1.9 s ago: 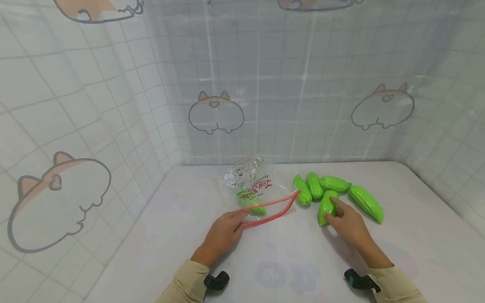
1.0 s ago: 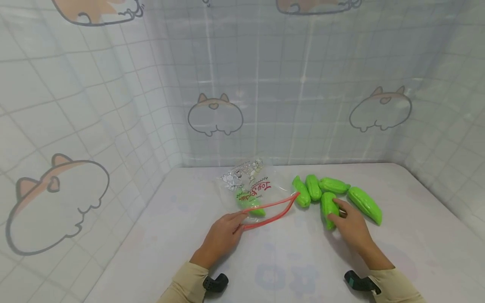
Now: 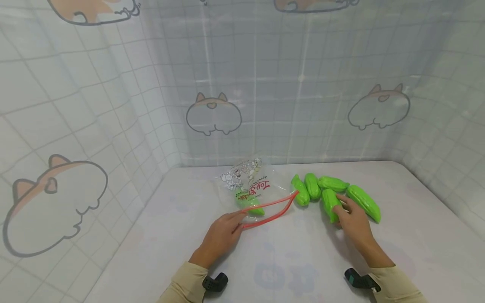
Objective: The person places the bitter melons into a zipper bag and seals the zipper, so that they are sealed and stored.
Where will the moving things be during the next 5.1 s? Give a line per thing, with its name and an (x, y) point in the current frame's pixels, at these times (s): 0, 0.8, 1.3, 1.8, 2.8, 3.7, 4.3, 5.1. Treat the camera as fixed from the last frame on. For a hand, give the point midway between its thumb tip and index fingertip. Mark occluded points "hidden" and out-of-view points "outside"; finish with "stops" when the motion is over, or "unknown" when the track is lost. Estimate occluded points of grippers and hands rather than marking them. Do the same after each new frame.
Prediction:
green toy bitter melon: (330, 205) (327, 202) (321, 203) (314, 207) (313, 207) (305, 215) (303, 218) (290, 222)
right hand: (328, 201) (326, 199) (320, 201) (312, 206) (312, 205) (302, 216) (299, 220) (284, 223)

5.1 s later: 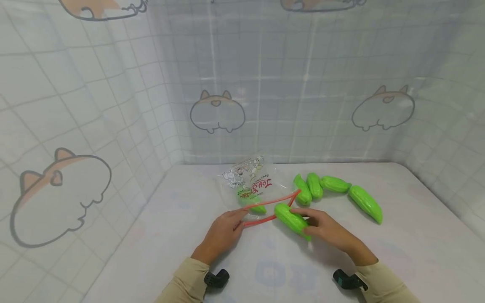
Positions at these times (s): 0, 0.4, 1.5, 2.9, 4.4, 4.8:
green toy bitter melon: (292, 221) (285, 219) (273, 218) (271, 219) (268, 212) (266, 209)
right hand: (286, 222) (278, 220) (269, 221) (274, 226) (263, 234) (261, 232)

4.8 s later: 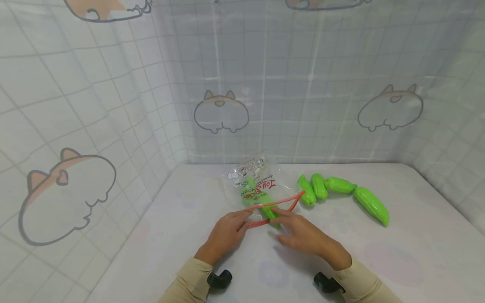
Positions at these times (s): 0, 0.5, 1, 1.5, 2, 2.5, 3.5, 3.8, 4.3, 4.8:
green toy bitter melon: (269, 210) (269, 209) (270, 205) (269, 201) stops
right hand: (264, 232) (268, 238) (265, 234) (262, 229) (260, 227) (274, 218) (316, 206) (327, 203) (335, 200) (342, 198)

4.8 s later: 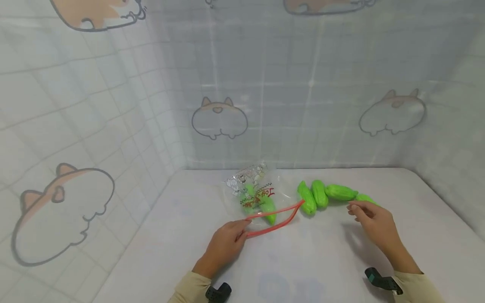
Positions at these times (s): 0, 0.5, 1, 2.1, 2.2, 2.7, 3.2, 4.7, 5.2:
green toy bitter melon: (367, 200) (367, 200) (367, 200) (372, 215) (372, 216) (373, 216) (372, 215) (369, 210) (358, 210)
right hand: (342, 207) (364, 201) (379, 201) (373, 210) (373, 210) (374, 210) (371, 212) (370, 205) (360, 205)

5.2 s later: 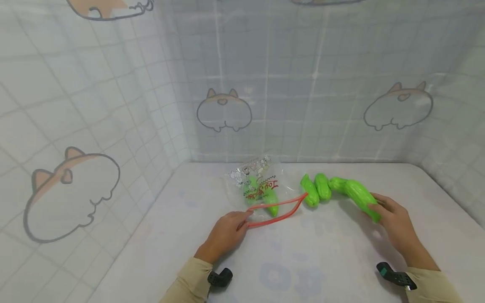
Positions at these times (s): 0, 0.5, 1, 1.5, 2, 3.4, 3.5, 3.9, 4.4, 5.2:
green toy bitter melon: (363, 199) (349, 201) (337, 210) (328, 213) (324, 216) (299, 221) (298, 221) (295, 222) (292, 221) (289, 219)
right hand: (364, 200) (349, 201) (336, 207) (327, 213) (322, 215) (294, 220) (293, 221) (288, 223) (286, 222) (282, 219)

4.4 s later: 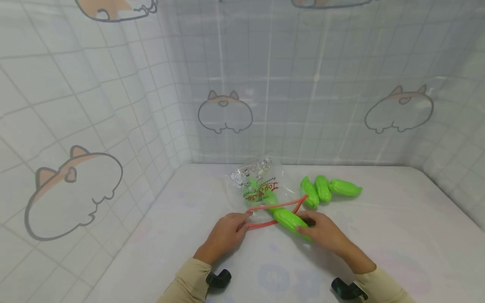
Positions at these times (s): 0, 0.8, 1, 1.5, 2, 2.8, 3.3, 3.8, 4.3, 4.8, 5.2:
green toy bitter melon: (292, 222) (288, 220) (288, 220) (283, 221) (285, 221) (282, 219) (283, 216) (281, 212) (278, 208) stops
right hand: (285, 223) (282, 221) (281, 219) (280, 221) (284, 223) (279, 237) (278, 237) (275, 234) stops

